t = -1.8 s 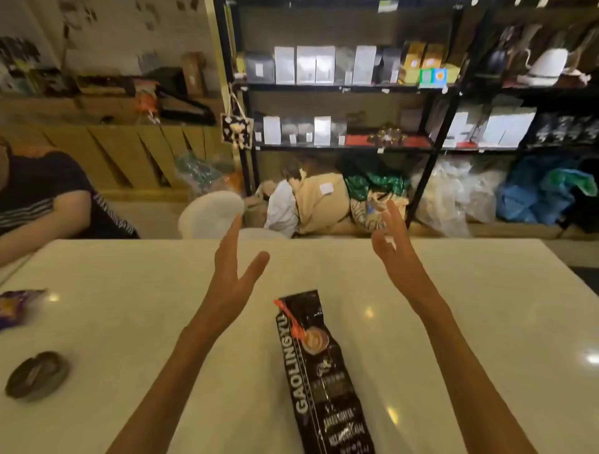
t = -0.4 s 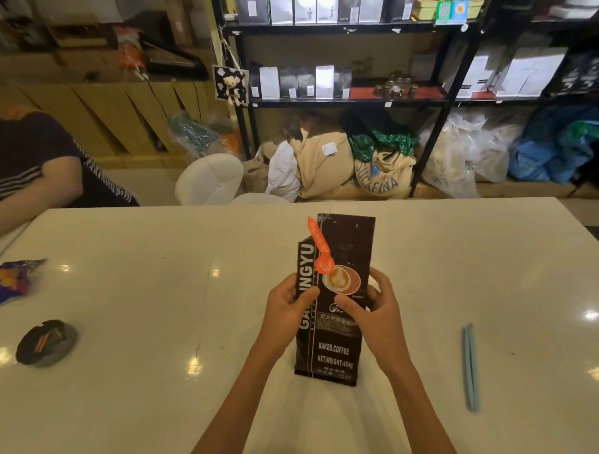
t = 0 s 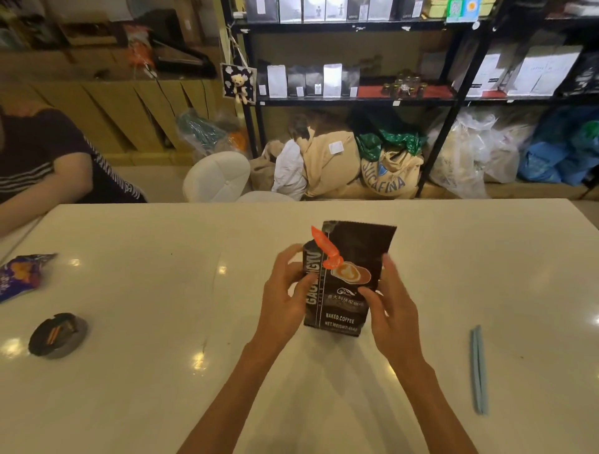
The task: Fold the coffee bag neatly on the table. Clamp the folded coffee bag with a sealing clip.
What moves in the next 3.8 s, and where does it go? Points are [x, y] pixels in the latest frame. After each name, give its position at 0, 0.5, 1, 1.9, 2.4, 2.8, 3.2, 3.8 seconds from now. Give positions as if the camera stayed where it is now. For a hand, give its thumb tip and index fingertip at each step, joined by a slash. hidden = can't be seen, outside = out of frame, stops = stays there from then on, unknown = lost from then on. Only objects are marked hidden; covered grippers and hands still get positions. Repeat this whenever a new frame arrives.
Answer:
dark brown printed coffee bag: [343, 281] [348, 280] [346, 268] [329, 300] [336, 305] [341, 315] [335, 311] [337, 310]
light blue sealing clip: [479, 370] [479, 370] [479, 370] [479, 370] [484, 353] [379, 307] [345, 298] [366, 304]
left hand: [312, 270]/[310, 246] [316, 286]/[320, 268] [306, 290]/[310, 260] [313, 267]/[312, 262] [317, 273]/[314, 274] [324, 290]/[334, 298] [319, 282]/[327, 293] [320, 277]/[325, 289]
right hand: [366, 284]/[383, 249] [370, 288]/[369, 268] [367, 290]/[368, 266] [343, 263]/[343, 270] [472, 364]/[494, 360] [379, 320]/[375, 303] [351, 307]/[354, 298] [387, 325]/[382, 316]

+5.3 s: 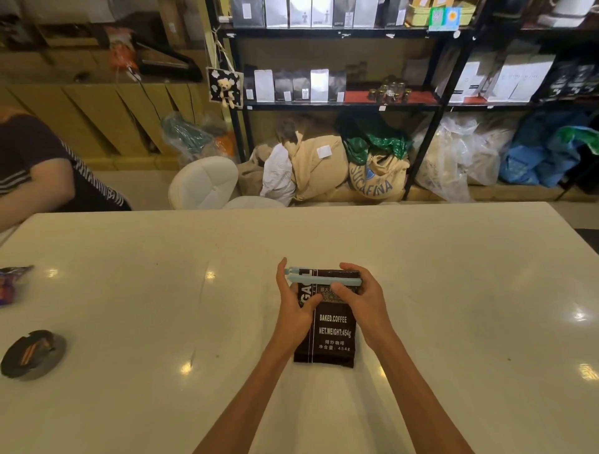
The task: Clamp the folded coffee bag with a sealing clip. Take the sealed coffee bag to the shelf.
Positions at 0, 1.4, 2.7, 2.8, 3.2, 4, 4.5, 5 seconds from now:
dark brown printed coffee bag: [328, 318] [327, 312] [313, 310] [308, 310] [298, 303] [482, 331] outside outside
light blue sealing clip: [323, 278] [320, 274] [306, 274] [301, 274] [283, 265] [510, 290] outside outside
left hand: [317, 294]/[289, 258] [304, 272]/[302, 267] [304, 281]/[286, 268] [296, 280]/[281, 269] [283, 291]/[275, 283] [455, 307]/[454, 301] outside outside
right hand: [333, 284]/[341, 265] [331, 271]/[340, 265] [319, 271]/[334, 254] [306, 283]/[328, 260] [320, 266]/[307, 271] [500, 341]/[495, 320] outside outside

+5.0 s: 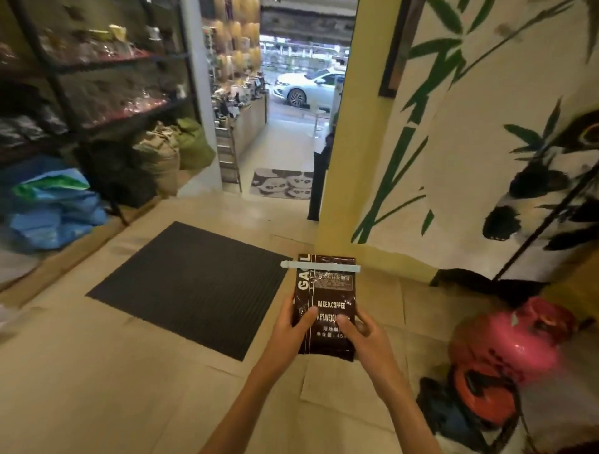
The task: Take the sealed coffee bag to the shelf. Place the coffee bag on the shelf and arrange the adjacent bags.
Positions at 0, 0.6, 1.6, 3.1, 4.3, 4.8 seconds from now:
dark brown printed coffee bag: [326, 307] [85, 236] outside outside outside outside
light blue sealing clip: [320, 266] [46, 224] outside outside outside outside
left hand: [317, 310]/[307, 286] [79, 237]/[55, 239] outside outside outside outside
right hand: [336, 316]/[342, 300] [98, 225]/[87, 217] outside outside outside outside

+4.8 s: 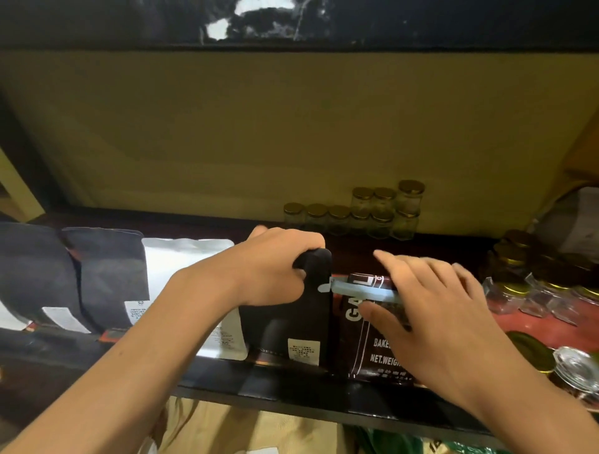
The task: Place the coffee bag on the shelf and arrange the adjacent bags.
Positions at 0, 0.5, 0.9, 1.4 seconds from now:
dark brown printed coffee bag: [369, 337] [361, 354] stops
light blue sealing clip: [370, 293] [435, 295] stops
left hand: [297, 269]/[323, 268] [198, 263]/[211, 259] [196, 254]/[206, 258] [198, 256]/[213, 259]
right hand: [363, 297]/[374, 242] [315, 272]/[316, 239] [319, 254]/[307, 254] [317, 262]/[310, 257]

